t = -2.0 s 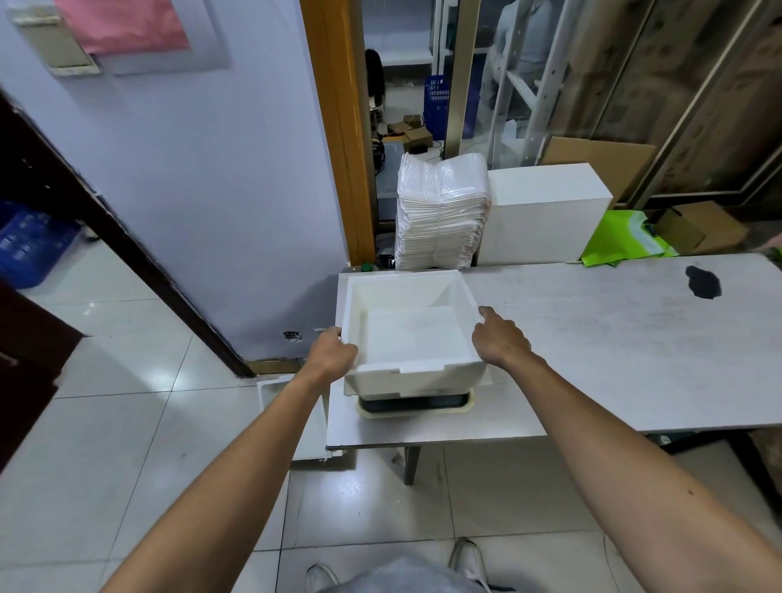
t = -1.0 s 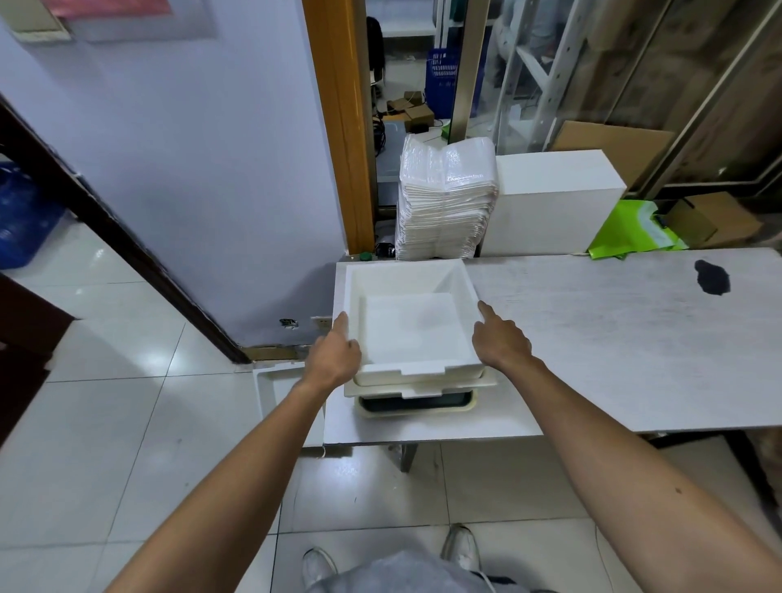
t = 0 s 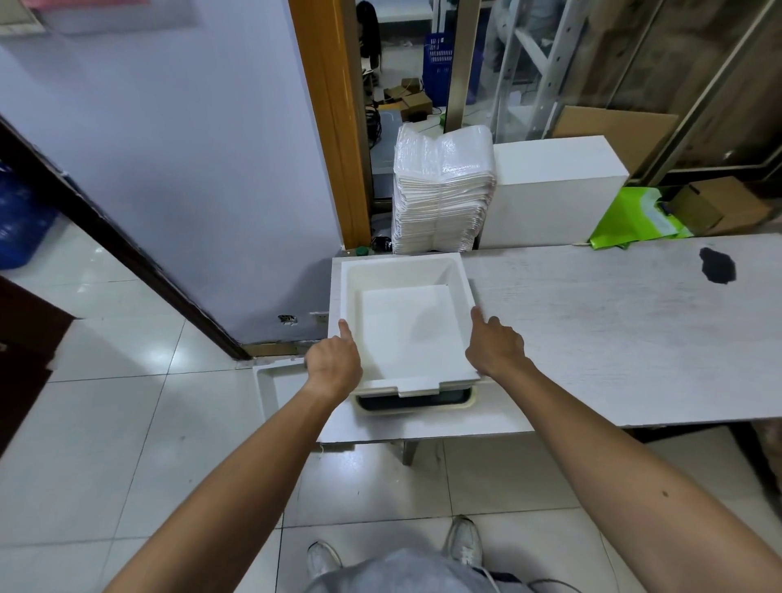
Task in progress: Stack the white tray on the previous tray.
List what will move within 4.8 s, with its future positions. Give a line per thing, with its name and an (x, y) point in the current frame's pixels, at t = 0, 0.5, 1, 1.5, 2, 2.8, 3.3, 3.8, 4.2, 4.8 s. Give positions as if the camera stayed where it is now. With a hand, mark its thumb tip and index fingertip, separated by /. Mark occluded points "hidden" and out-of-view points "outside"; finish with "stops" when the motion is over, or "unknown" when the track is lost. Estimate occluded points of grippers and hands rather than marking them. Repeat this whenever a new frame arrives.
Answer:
white plastic tray: (279, 386) (279, 386) (279, 386) (279, 386) (279, 386) (279, 386) (279, 386) (279, 386) (291, 395) (293, 395)
left hand: (337, 356)/(335, 316) (345, 353)/(339, 314) (347, 355)/(336, 316) (300, 356)/(294, 352) (226, 396)/(231, 385) (204, 433)/(206, 422) (229, 431)/(227, 427) (243, 432)/(246, 426) (247, 422)/(252, 418) (254, 431)/(253, 425)
right hand: (480, 346)/(480, 308) (479, 353)/(478, 308) (471, 353)/(477, 308) (417, 339)/(424, 310) (331, 348)/(329, 321) (283, 397)/(287, 377) (295, 409)/(304, 399) (308, 411)/(321, 405) (319, 404)/(334, 393) (321, 400)/(327, 399)

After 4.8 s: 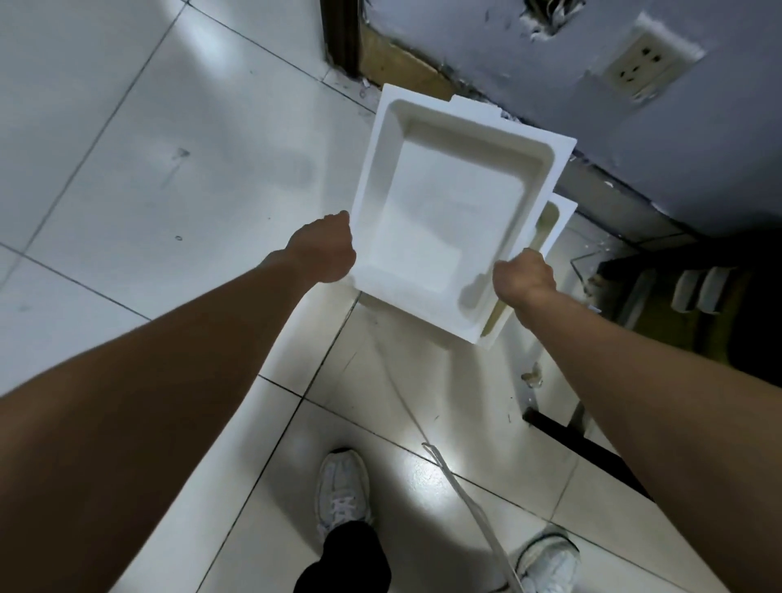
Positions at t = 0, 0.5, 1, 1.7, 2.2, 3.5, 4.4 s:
white plastic tray: (452, 214) (473, 237) (572, 181) hidden hidden hidden hidden
left hand: (336, 238)/(335, 222) (350, 241)/(338, 219) (307, 181)/(241, 141) unknown
right hand: (509, 265)/(513, 267) (577, 287)/(575, 286) outside unknown

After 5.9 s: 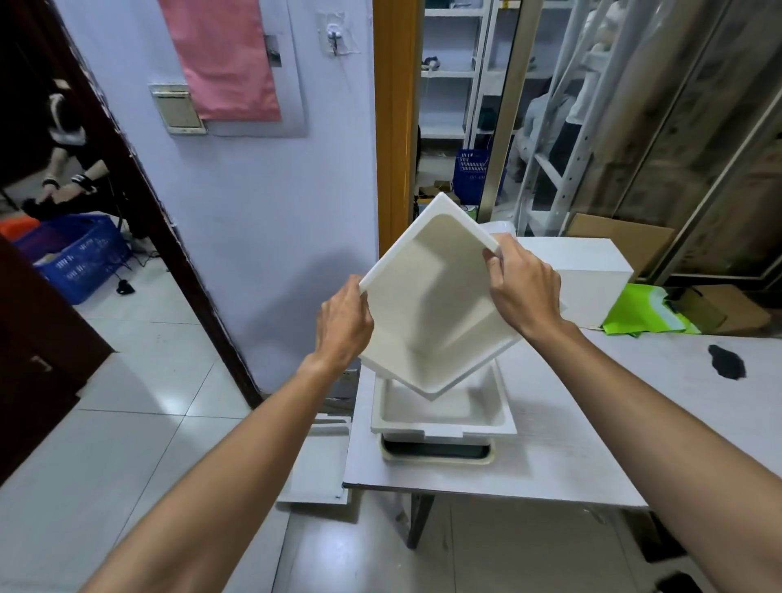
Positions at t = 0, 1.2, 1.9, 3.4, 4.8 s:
white plastic tray: (437, 300) (435, 313) (444, 351) (438, 368) (437, 376)
left hand: (357, 292)/(359, 292) (362, 322)/(362, 322) (379, 361)/(374, 347) (374, 382)/(372, 346) (390, 399)/(374, 355)
right hand: (494, 251)/(500, 255) (514, 315)/(514, 288) (519, 344)/(513, 322) (499, 387)/(499, 346) (481, 386)/(498, 356)

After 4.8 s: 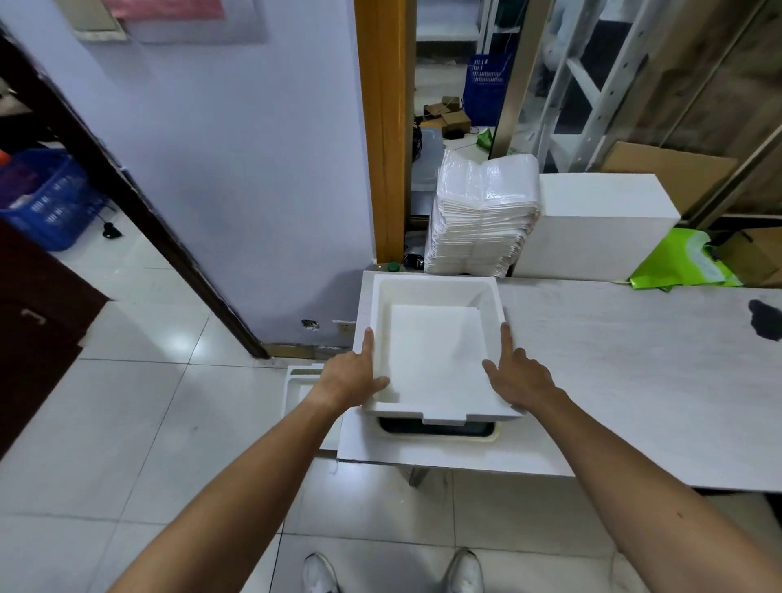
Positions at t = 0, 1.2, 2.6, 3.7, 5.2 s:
white plastic tray: (437, 348) (435, 369) stops
white plastic tray: (305, 397) (305, 397) (325, 403) (294, 398) (339, 293)
left hand: (384, 376)/(365, 326) (204, 389)/(201, 385) (291, 437)/(285, 434) (239, 402)/(231, 411) (255, 313)/(239, 320)
right hand: (488, 358)/(508, 324) (300, 359)/(315, 349) (344, 430)/(360, 426) (330, 420)/(335, 419) (436, 285)/(448, 275)

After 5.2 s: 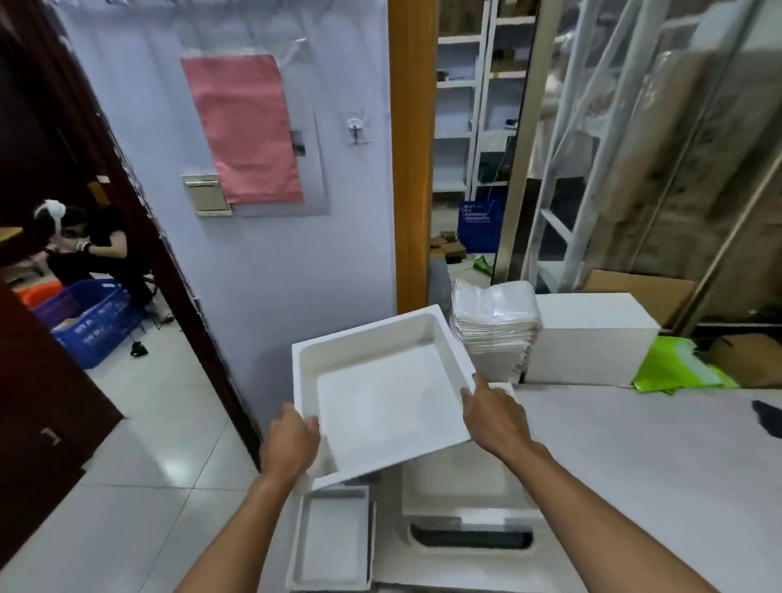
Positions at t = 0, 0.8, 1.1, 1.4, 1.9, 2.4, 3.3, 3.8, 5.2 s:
white plastic tray: (381, 397) (475, 354) (477, 356) (476, 365) (476, 405) (484, 375) (472, 439) (470, 437) (469, 447)
left hand: (310, 416)/(296, 423) (383, 378)/(385, 369) (384, 364)/(386, 368) (382, 346)/(387, 350) (386, 341)/(384, 340) (423, 382)/(421, 360) (411, 443)/(404, 433) (410, 447)/(402, 428) (407, 468)/(400, 426)
right hand: (467, 387)/(475, 379) (562, 367)/(569, 360) (558, 370)/(566, 371) (559, 349)/(594, 339) (552, 368)/(563, 382) (568, 381)/(575, 392) (545, 447)/(539, 414) (543, 455)/(537, 417) (544, 471)/(535, 428)

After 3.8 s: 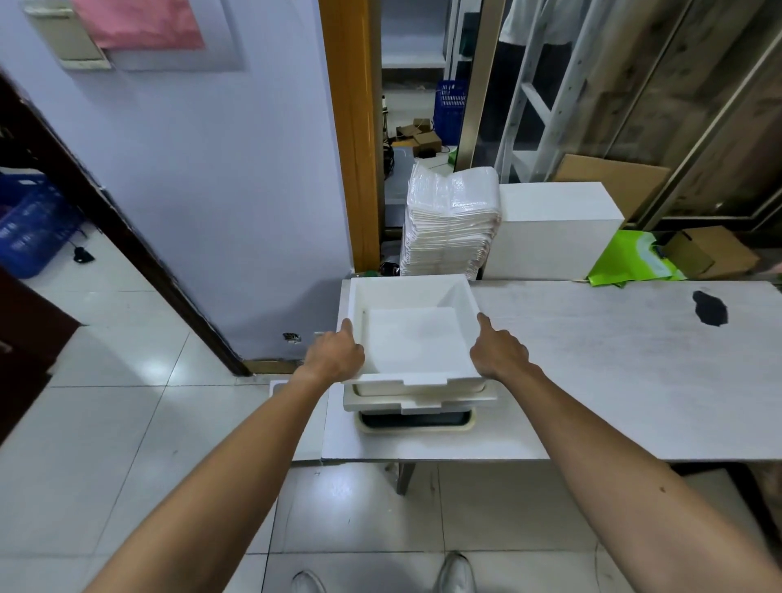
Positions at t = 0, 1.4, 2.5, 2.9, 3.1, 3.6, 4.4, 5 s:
left hand: (352, 344)/(346, 326) (350, 363)/(345, 324) (359, 360)/(348, 326) (322, 348)/(311, 334) (273, 352)/(263, 344) (191, 388)/(190, 392) (221, 435)/(222, 440) (258, 446)/(255, 455)
right hand: (485, 346)/(484, 311) (484, 361)/(481, 322) (479, 370)/(482, 327) (457, 347)/(479, 326) (422, 328)/(435, 308) (317, 342)/(326, 322) (287, 420)/(300, 411) (310, 448)/(326, 432)

